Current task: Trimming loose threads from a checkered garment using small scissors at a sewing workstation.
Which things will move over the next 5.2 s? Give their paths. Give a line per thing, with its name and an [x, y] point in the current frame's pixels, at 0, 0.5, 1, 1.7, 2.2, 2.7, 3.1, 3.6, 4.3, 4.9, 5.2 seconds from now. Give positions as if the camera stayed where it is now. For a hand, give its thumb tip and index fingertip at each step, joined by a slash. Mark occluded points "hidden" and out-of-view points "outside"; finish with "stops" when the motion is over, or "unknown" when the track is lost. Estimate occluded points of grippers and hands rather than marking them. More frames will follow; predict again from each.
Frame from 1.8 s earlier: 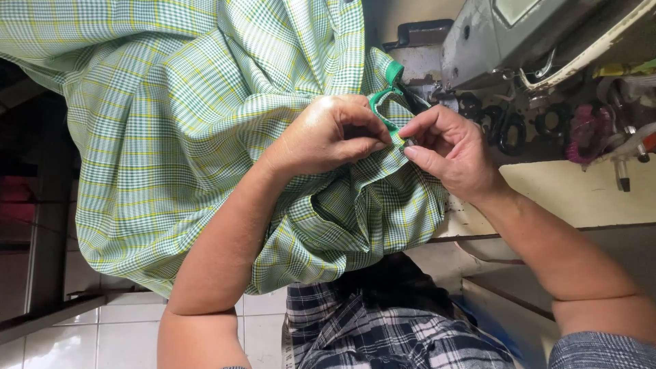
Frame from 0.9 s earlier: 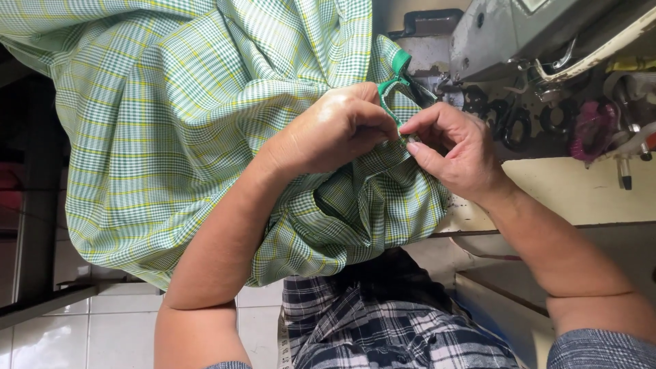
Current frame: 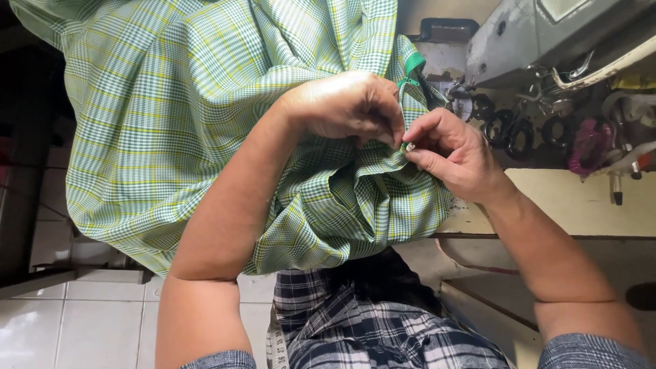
sewing needle with green thread: [398, 146] [402, 135] [404, 131] [402, 125] [405, 132] [405, 132] [405, 133] [406, 133] [408, 133] [408, 135] [407, 140]
left hand: [392, 144]/[399, 143] [398, 138]/[395, 132] [402, 130]/[401, 127] [396, 125]/[396, 120] [399, 135]/[400, 128] [398, 133]/[400, 128] [399, 132]/[402, 127] [400, 134]/[402, 129] [402, 132]/[402, 128] [401, 134]/[404, 127] [400, 138]/[402, 130]
right hand: [402, 153]/[401, 136] [413, 151]/[413, 137] [412, 146]/[414, 134] [421, 141]/[422, 124] [420, 139]/[422, 120] [419, 139]/[422, 122] [420, 140]/[422, 123] [421, 140]/[422, 124] [420, 141]/[422, 124] [416, 142]/[418, 125] [408, 146]/[410, 127]

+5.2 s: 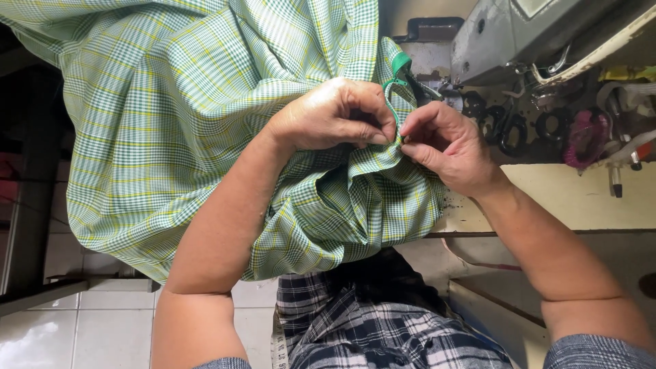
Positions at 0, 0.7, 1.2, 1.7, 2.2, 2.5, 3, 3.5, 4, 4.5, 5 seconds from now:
green checkered garment: [242, 128] [245, 127] [260, 125] [266, 133] [256, 133] [257, 134] [258, 127] [250, 125] stops
sewing needle with green thread: [395, 142] [418, 145] [466, 191] [533, 344] [589, 353] [511, 257] [413, 135] [404, 135] [406, 137] [406, 143] [407, 134]
left hand: [388, 141]/[390, 133] [407, 150]/[408, 139] [461, 215]/[447, 223] outside outside [401, 182]/[447, 148] [401, 142]/[405, 137] [393, 138]/[393, 133] [392, 141]/[398, 139] [398, 143]/[400, 138] [402, 138]/[400, 113]
right hand: [398, 148]/[399, 130] [396, 138]/[400, 123] [407, 149]/[412, 136] [404, 149]/[410, 132] [403, 141]/[409, 127] [403, 142]/[409, 125] [413, 136]/[414, 116] [408, 141]/[408, 119] [410, 141]/[409, 121] [408, 148]/[407, 128] [409, 140]/[412, 112]

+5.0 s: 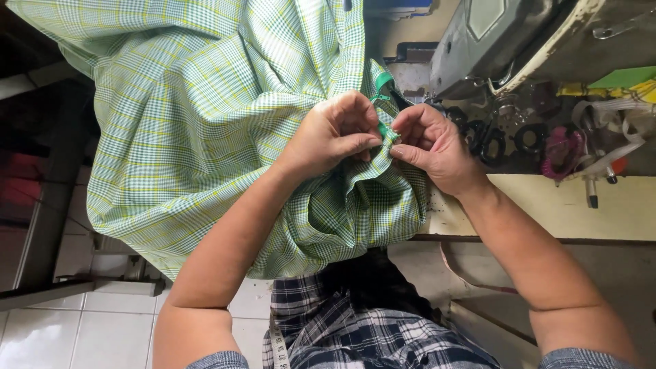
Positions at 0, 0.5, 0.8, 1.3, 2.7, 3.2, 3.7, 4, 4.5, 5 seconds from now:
sewing needle with green thread: [385, 141] [410, 140] [401, 181] [320, 343] [385, 144] stops
left hand: [381, 145]/[379, 123] [399, 150]/[404, 151] [395, 192]/[389, 183] outside [374, 143]/[377, 143] [375, 143]/[377, 142] [377, 147]/[379, 145] [385, 148]/[386, 146] [373, 142]/[376, 145] [378, 145]/[385, 145]

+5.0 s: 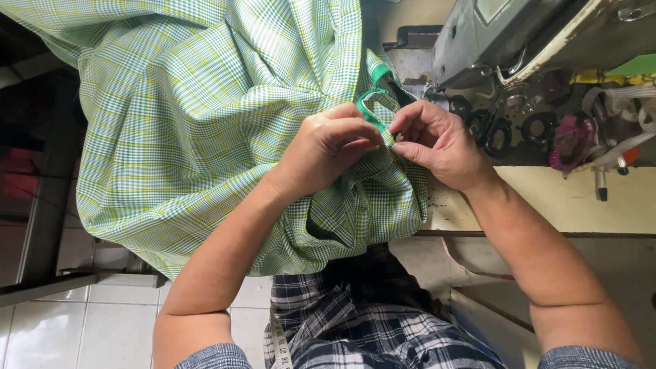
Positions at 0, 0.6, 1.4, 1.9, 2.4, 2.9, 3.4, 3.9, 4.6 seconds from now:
sewing needle with green thread: [382, 142] [379, 138] [383, 142] [403, 131] [400, 131] [95, 71] [210, 89] [389, 148] [387, 150]
left hand: [374, 141]/[382, 141] [368, 137]/[373, 139] [372, 141]/[381, 140] [378, 144]/[401, 132] [388, 134]/[400, 137] [91, 78]/[93, 79] [197, 84]/[190, 87] [374, 152]/[384, 151] [371, 157]/[378, 157]
right hand: [390, 146]/[390, 124] [389, 147]/[390, 124] [389, 148]/[388, 126] [395, 148]/[398, 117] [392, 143]/[397, 120] [397, 140]/[400, 133] [393, 145]/[393, 129] stops

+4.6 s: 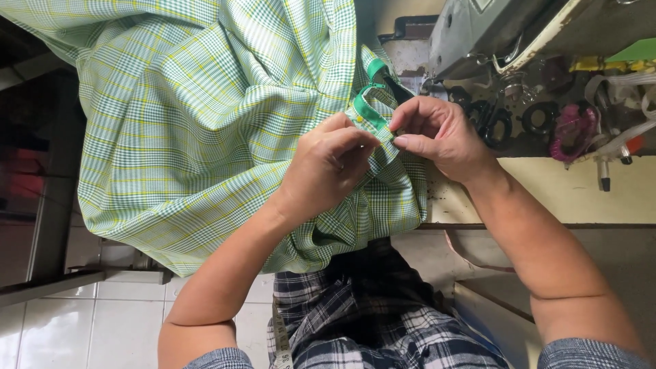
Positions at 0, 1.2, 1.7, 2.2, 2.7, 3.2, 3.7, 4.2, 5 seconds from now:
sewing needle with green thread: [381, 142] [384, 145] [378, 140] [401, 136] [276, 97] [133, 89] [384, 153] stops
left hand: [366, 149]/[372, 150] [373, 146]/[378, 143] [371, 139]/[364, 116] [393, 138]/[399, 138] [286, 99]/[271, 98] [129, 76]/[116, 90] [372, 160]/[380, 156] [367, 155]/[376, 154] [368, 154]/[376, 152]
right hand: [393, 141]/[391, 124] [391, 149]/[390, 130] [393, 143]/[392, 123] [396, 143]/[392, 126] [390, 143]/[390, 138] [389, 146]/[386, 137] stops

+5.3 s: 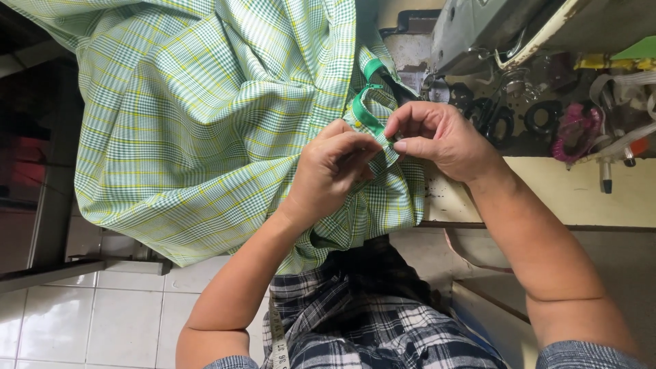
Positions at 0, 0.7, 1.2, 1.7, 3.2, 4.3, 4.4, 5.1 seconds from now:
sewing needle with green thread: [383, 147] [382, 146] [405, 133] [172, 131] [383, 149] stops
left hand: [370, 151]/[377, 150] [377, 146]/[366, 133] [396, 136]/[398, 148] [162, 126]/[143, 126] [373, 162]/[381, 154] stops

